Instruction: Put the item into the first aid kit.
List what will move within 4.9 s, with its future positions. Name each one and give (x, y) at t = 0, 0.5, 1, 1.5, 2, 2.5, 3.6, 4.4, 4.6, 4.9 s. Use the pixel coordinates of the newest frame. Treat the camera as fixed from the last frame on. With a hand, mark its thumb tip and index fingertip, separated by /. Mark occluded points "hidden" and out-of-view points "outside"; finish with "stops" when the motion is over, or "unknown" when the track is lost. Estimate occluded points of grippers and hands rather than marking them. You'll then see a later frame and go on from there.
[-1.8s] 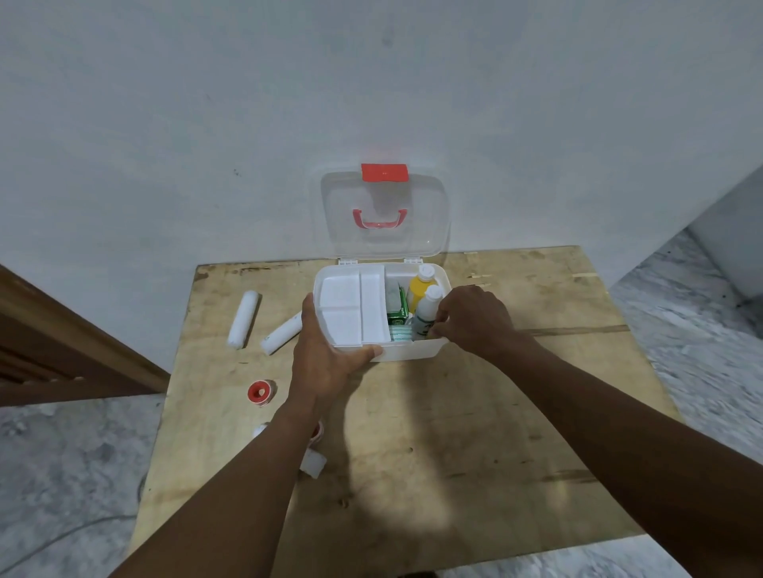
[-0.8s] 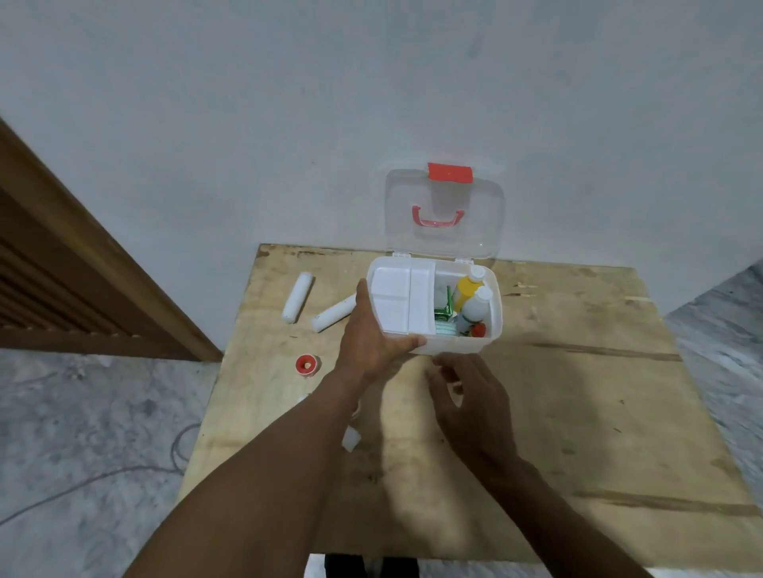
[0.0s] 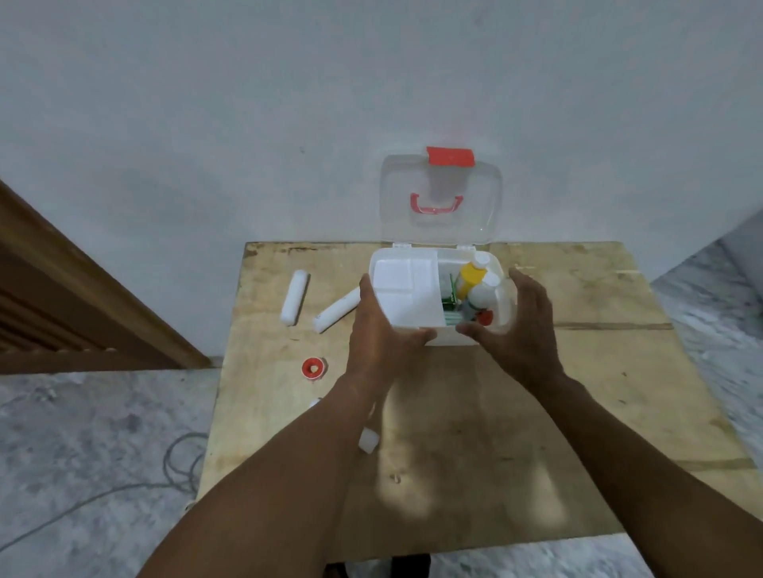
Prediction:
white gauze roll: (294, 297) (294, 297) (294, 297) (294, 297) (320, 278) (324, 273) (468, 268) (479, 270) (480, 274) (482, 285)
white gauze roll: (337, 310) (337, 310) (337, 310) (337, 310) (342, 289) hidden (482, 271) (484, 284) (485, 288) (487, 296)
left hand: (440, 330)/(391, 277) (433, 331)/(394, 279) (434, 344)/(352, 275) (354, 319)/(310, 275) (346, 293)/(312, 266) (341, 276)/(348, 247) (489, 275)/(461, 256) (491, 283)/(474, 238) (486, 293)/(479, 260) (488, 303)/(483, 274)
right hand: (459, 327)/(503, 280) (455, 340)/(479, 267) (458, 341)/(482, 277) (458, 338)/(481, 277) (455, 337)/(479, 272) (459, 333)/(478, 276) (461, 331)/(486, 266) stops

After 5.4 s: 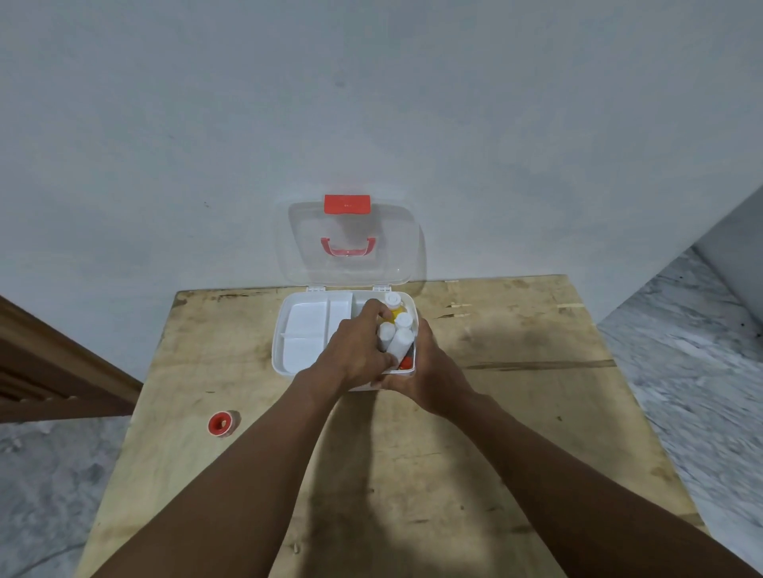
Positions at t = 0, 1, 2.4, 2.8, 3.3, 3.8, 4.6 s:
white gauze roll: (226, 484) (226, 484) (226, 484) (226, 484) (241, 498) (230, 499) (212, 500)
left hand: (399, 357)/(390, 320) (415, 329)/(387, 331) (359, 342)/(349, 332) (252, 434)/(240, 419) (245, 491)/(219, 473) (298, 477)/(244, 437) (228, 525)/(208, 475)
right hand: (368, 384)/(404, 309) (368, 385)/(399, 312) (371, 385)/(398, 318) stops

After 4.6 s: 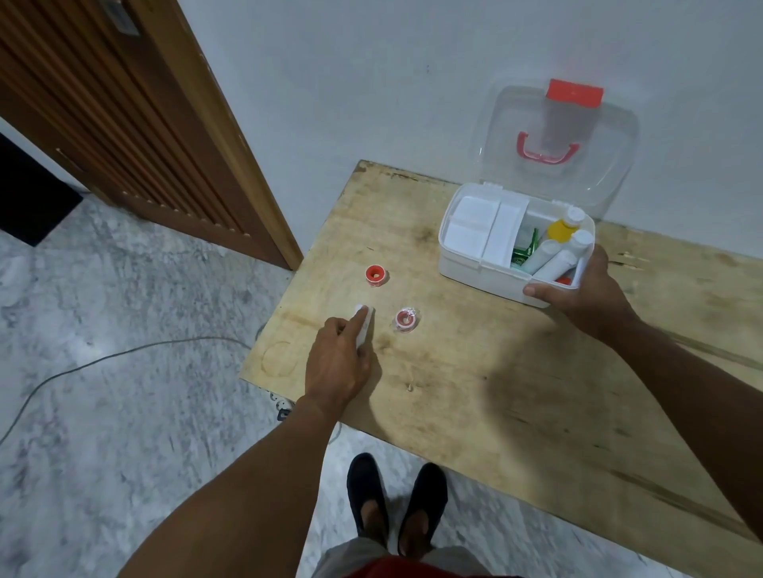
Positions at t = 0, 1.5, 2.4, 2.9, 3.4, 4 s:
white gauze roll: (361, 324) (511, 218) (498, 235) stops
left hand: (366, 348)/(360, 307) (514, 239)/(506, 190) (492, 223)/(476, 194) (438, 310)/(380, 279) (414, 262)/(372, 273) (396, 271)/(386, 267)
right hand: (523, 286)/(567, 246) (527, 287)/(582, 222) (522, 290)/(573, 230) (526, 289)/(565, 243) stops

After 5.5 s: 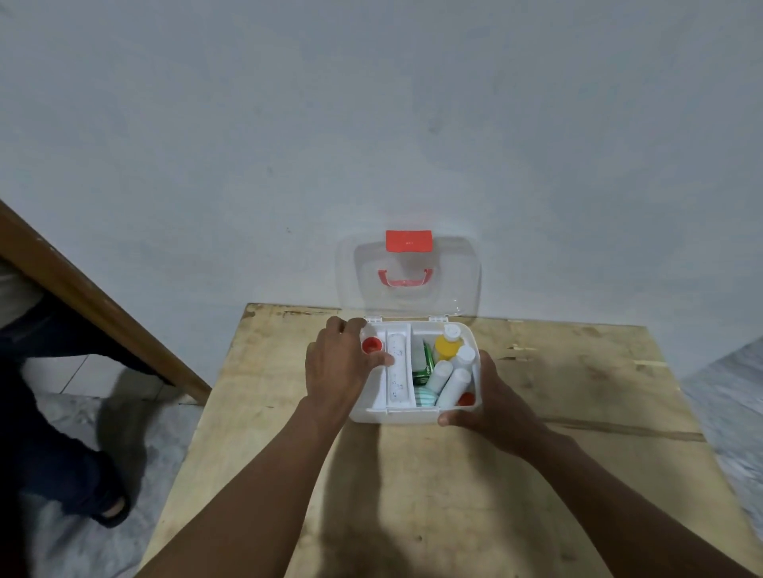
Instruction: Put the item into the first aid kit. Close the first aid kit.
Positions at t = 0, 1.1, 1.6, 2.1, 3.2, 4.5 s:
left hand: (393, 354)/(362, 322) (406, 379)/(368, 324) (368, 238)/(331, 245) (363, 221)/(338, 252) (354, 382)/(349, 363) (352, 380)/(338, 361)
right hand: (433, 419)/(453, 347) (424, 415)/(451, 355) (424, 418)/(454, 357) (426, 419)/(459, 354) (434, 398)/(478, 337) (409, 429)/(452, 370)

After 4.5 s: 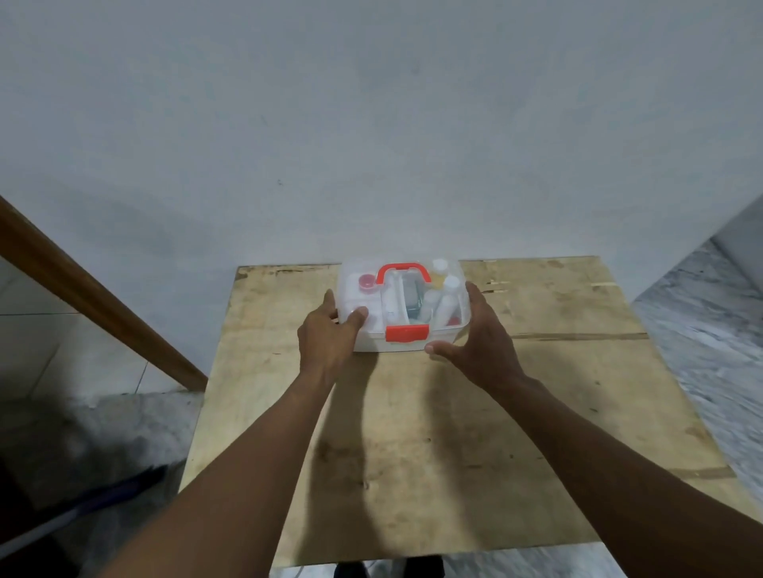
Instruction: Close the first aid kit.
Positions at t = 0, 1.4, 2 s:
white first aid box with clear lid: (402, 306) (398, 292) (407, 265)
left hand: (358, 309)/(340, 299) (361, 297)/(361, 298) (373, 267)/(373, 258)
right hand: (414, 344)/(445, 292) (405, 327)/(451, 281) (419, 300)/(460, 251)

